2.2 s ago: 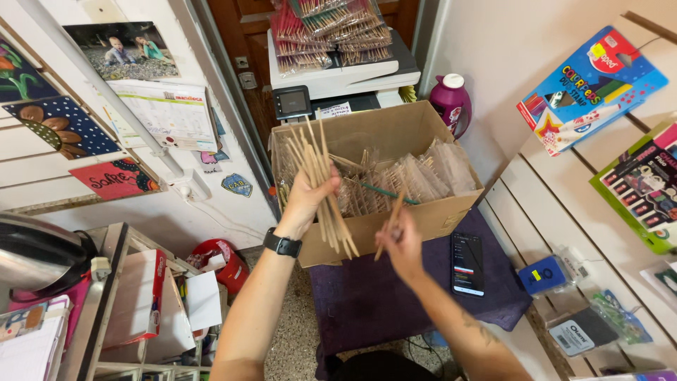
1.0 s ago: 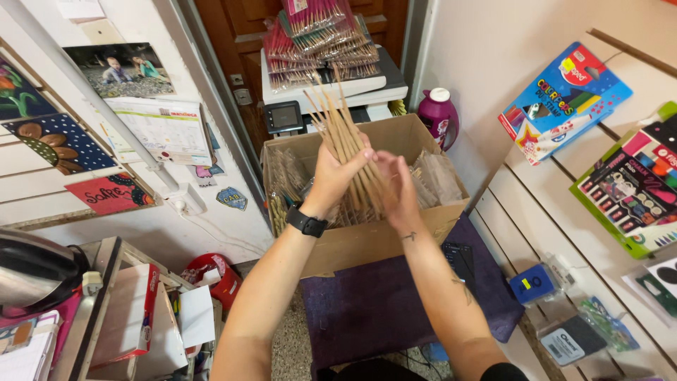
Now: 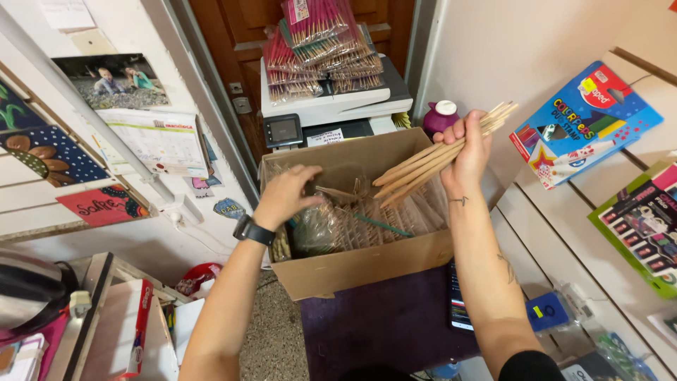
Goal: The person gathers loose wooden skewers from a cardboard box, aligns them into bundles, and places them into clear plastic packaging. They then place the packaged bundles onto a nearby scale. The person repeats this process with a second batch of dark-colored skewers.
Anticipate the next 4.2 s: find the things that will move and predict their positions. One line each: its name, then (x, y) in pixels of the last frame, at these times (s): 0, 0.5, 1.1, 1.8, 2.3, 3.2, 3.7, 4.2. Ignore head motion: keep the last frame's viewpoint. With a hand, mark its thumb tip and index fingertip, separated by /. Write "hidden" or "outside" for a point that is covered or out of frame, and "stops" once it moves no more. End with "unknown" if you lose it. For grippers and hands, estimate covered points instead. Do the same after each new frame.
bundle of tan wooden skewers: (442, 156) (437, 156) (429, 155) (516, 75) (445, 66) (371, 134) (377, 167) hidden
clear plastic bag of tan skewers: (338, 197) (351, 193) (334, 190) (388, 189) (374, 193) (368, 183) (373, 185) (373, 178)
left hand: (323, 202)/(323, 172) (333, 189)/(330, 190) (319, 180)/(322, 181) (367, 144)/(379, 143) (363, 148)/(376, 124) (360, 139)/(364, 110) (359, 152)/(361, 137) (341, 112)/(337, 117)
right hand: (477, 110)/(471, 123) (471, 115)/(464, 126) (463, 113)/(457, 125) (600, 9)/(582, 31) outside/(481, 25) (358, 98)/(361, 98) (392, 138)/(391, 139) (402, 125)/(406, 127)

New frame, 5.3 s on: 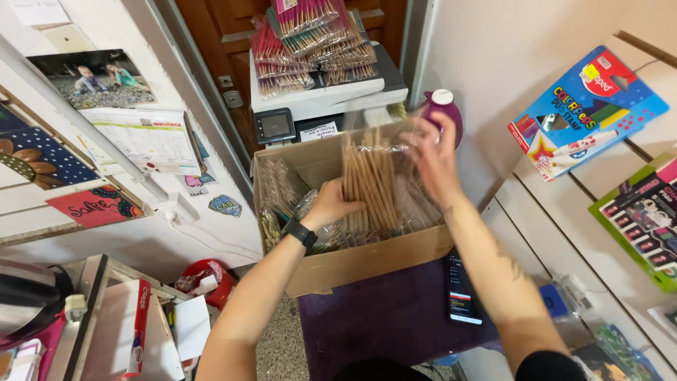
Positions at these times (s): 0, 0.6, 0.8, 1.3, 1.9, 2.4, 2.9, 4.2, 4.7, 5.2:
clear plastic bag of tan skewers: (372, 178) (378, 153) (379, 143) (378, 119) (354, 138) (355, 131) (342, 142) (334, 183) (334, 191) (340, 182)
printed paper label card: hidden hidden hidden (382, 198) (387, 201) (420, 151) (411, 161) (384, 160) (392, 165) (385, 159)
left hand: (370, 207)/(362, 188) (367, 182)/(359, 168) (365, 175)/(359, 168) (377, 170)/(391, 159) (358, 154)/(338, 133) (304, 102)/(245, 65) (293, 110)/(287, 106) (347, 183)/(369, 158) (358, 194)/(386, 172) (356, 184)/(381, 166)
right hand: (425, 133)/(432, 112) (389, 165)/(390, 159) (372, 184)/(385, 153) (373, 155)/(403, 132) (394, 156)/(380, 134) (412, 162)/(394, 154) (400, 175)/(388, 160) (400, 167)/(375, 167) (396, 178)/(369, 173) (405, 169)/(377, 164)

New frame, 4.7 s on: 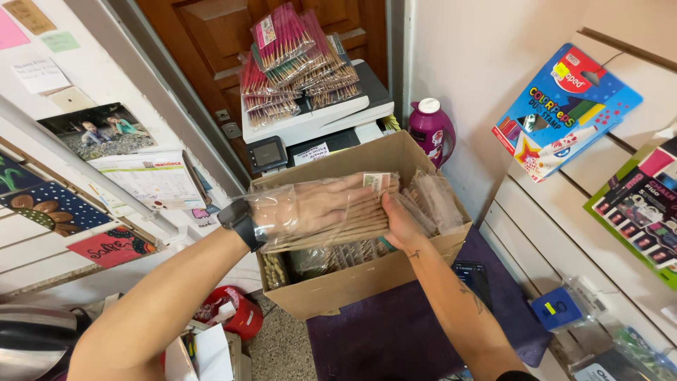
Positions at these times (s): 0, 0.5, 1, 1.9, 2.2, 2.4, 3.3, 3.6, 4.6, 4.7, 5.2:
clear plastic bag of tan skewers: (326, 212) (330, 203) (342, 195) (357, 173) (357, 172) (357, 173) (358, 179) (362, 171) (357, 172) (354, 165) (341, 171)
printed paper label card: (376, 182) (367, 177) (318, 163) (307, 91) (316, 99) (317, 104) (369, 169) (387, 191) (368, 216) (366, 212) (362, 214)
left hand: (344, 215)/(371, 190) (340, 205)/(365, 185) (311, 163)/(297, 156) (283, 71)/(286, 74) (286, 80)/(292, 83) (288, 83)/(294, 84) (345, 167)/(340, 158) (363, 129)/(356, 130) (362, 219)/(310, 130) (346, 219)/(324, 166) (338, 203)/(321, 181)
right hand: (389, 191)/(363, 189) (396, 182)/(368, 180) (393, 189)/(377, 184) (373, 209)/(371, 186) (375, 206)/(370, 189) (375, 205)/(372, 186) (370, 205)/(373, 188) (363, 222)/(370, 205) (356, 215)/(360, 193) (347, 210)/(357, 199) (341, 202)/(352, 176)

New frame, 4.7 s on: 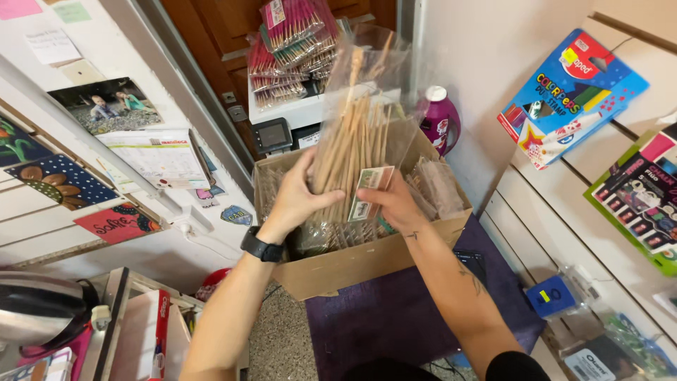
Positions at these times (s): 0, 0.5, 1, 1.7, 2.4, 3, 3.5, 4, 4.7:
clear plastic bag of tan skewers: (360, 146) (337, 154) (355, 173) (363, 189) (363, 195) (379, 206) (372, 190) (338, 134) (329, 69)
printed paper label card: (369, 194) (365, 195) (383, 195) (390, 206) (392, 210) (396, 214) (392, 197) (340, 109) (324, 54)
left hand: (349, 198)/(330, 146) (342, 182)/(327, 160) (352, 154)/(352, 140) (344, 152)/(354, 152) (331, 173)/(344, 172) (393, 187)/(386, 176) (375, 179)/(370, 174) (312, 177)/(314, 170) (323, 120)/(318, 109)
right hand: (350, 192)/(360, 181) (345, 182)/(356, 158) (372, 149)/(377, 128) (392, 145)/(384, 144) (390, 178)/(390, 162) (408, 184)/(411, 180) (419, 179)/(421, 165) (343, 182)/(339, 181) (360, 108)/(364, 103)

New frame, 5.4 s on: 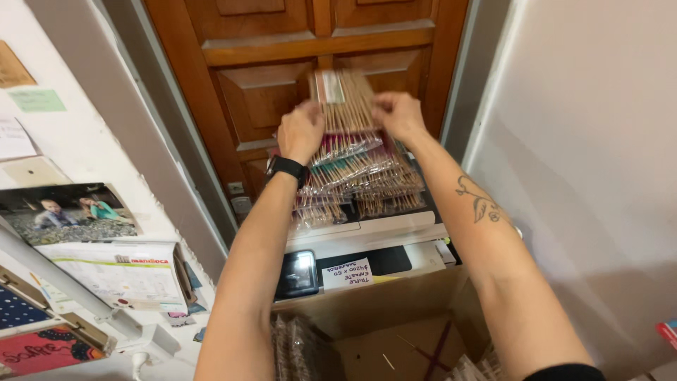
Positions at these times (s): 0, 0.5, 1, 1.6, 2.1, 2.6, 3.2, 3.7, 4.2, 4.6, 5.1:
clear plastic bag of tan skewers: (343, 103) (342, 115) (342, 121) (354, 168) stops
printed paper label card: (329, 87) (327, 95) (327, 102) hidden hidden hidden hidden hidden hidden hidden hidden
clear plastic bag of dark skewers: (301, 349) (301, 349) (301, 349) (301, 349) (332, 341) (352, 352) outside outside outside outside outside
left hand: (322, 116)/(320, 108) (324, 119)/(323, 115) (315, 144)/(317, 135) (324, 333)/(314, 313) (342, 345)/(325, 290) (327, 322)/(339, 275) outside outside outside outside outside
right hand: (367, 115)/(369, 101) (371, 117)/(371, 108) (383, 149)/(378, 141) outside outside outside outside outside outside outside outside

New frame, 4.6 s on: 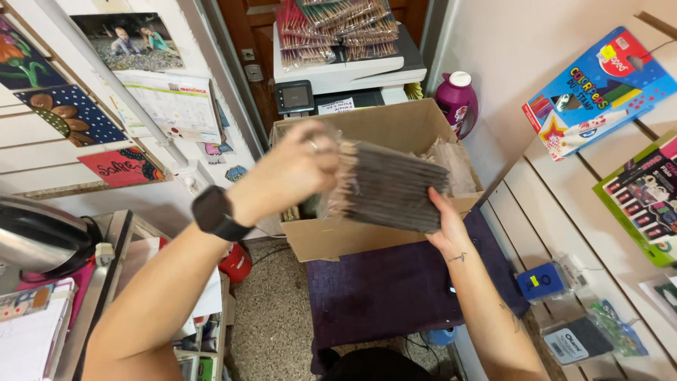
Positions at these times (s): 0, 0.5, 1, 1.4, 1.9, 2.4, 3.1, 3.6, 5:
clear plastic bag of dark skewers: (383, 186) (382, 172) (384, 173) (384, 176) (380, 183) (389, 174) (372, 194) (369, 192) (373, 189)
left hand: (332, 183)/(329, 188) (313, 137)/(300, 126) (326, 149)/(304, 134) (310, 151)/(331, 160) (319, 160)/(330, 133) (343, 186)/(352, 142) (325, 246)/(354, 216) (334, 224)/(354, 175) (332, 210)/(371, 162)
right hand: (429, 186)/(423, 182) (430, 182)/(428, 175) (432, 188)/(431, 177) (429, 186)/(426, 177) (431, 193)/(427, 178) (423, 200)/(436, 176) (430, 193)/(412, 188) (428, 192)/(407, 185) (418, 188)/(410, 183)

